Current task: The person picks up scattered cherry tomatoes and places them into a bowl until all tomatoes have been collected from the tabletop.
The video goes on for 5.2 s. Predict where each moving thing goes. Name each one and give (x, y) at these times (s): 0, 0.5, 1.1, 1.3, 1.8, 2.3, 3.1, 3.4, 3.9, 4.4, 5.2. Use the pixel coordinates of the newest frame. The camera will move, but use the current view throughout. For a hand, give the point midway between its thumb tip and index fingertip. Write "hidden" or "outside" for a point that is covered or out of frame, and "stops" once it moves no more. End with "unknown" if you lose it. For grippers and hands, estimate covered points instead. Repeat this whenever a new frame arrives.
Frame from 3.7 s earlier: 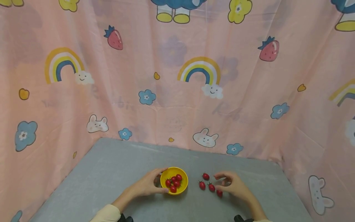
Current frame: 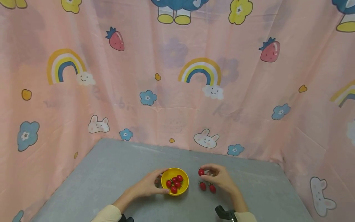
red cherry tomato: (201, 172) (192, 171) (183, 175) (180, 189) stops
red cherry tomato: (212, 189) (212, 189) (212, 189) (212, 189) (212, 189) (212, 189) (212, 189) (213, 189) (214, 188) (217, 185) (214, 179)
right hand: (205, 172) (196, 170) (189, 172) (191, 172) (203, 173) (216, 181) (216, 187) (216, 187) (217, 186) (220, 184) (218, 178)

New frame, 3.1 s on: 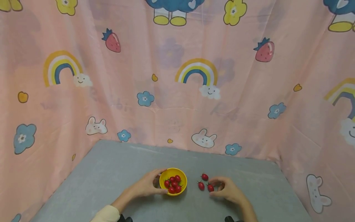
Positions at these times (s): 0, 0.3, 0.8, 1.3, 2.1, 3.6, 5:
red cherry tomato: (211, 188) (211, 188) (212, 187) (214, 185) (211, 179) (189, 171) (182, 182)
right hand: (214, 186) (214, 187) (215, 185) (218, 184) (216, 178) (193, 169) (209, 173)

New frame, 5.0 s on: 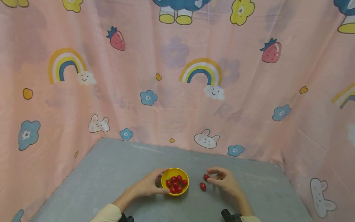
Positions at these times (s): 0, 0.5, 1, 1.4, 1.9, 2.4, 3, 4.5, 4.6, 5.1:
red cherry tomato: (206, 178) (206, 178) (207, 177) (207, 177) (209, 176) (209, 175) (205, 172) (181, 173) (179, 180) hidden
right hand: (212, 174) (213, 174) (210, 176) (211, 177) (212, 176) (213, 174) (209, 172) (186, 173) (187, 173) (200, 175)

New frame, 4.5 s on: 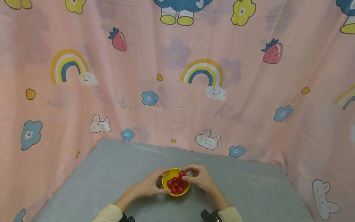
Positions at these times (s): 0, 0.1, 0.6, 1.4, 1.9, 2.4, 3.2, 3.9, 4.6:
red cherry tomato: (182, 174) (180, 181) hidden hidden hidden hidden hidden hidden hidden
red cherry tomato: (204, 188) (204, 188) (204, 188) (204, 188) (203, 186) (204, 185) (205, 182) (202, 176) (194, 173)
right hand: (187, 173) (188, 173) (201, 176) (208, 182) (207, 185) (208, 184) (209, 181) (207, 176) (199, 172)

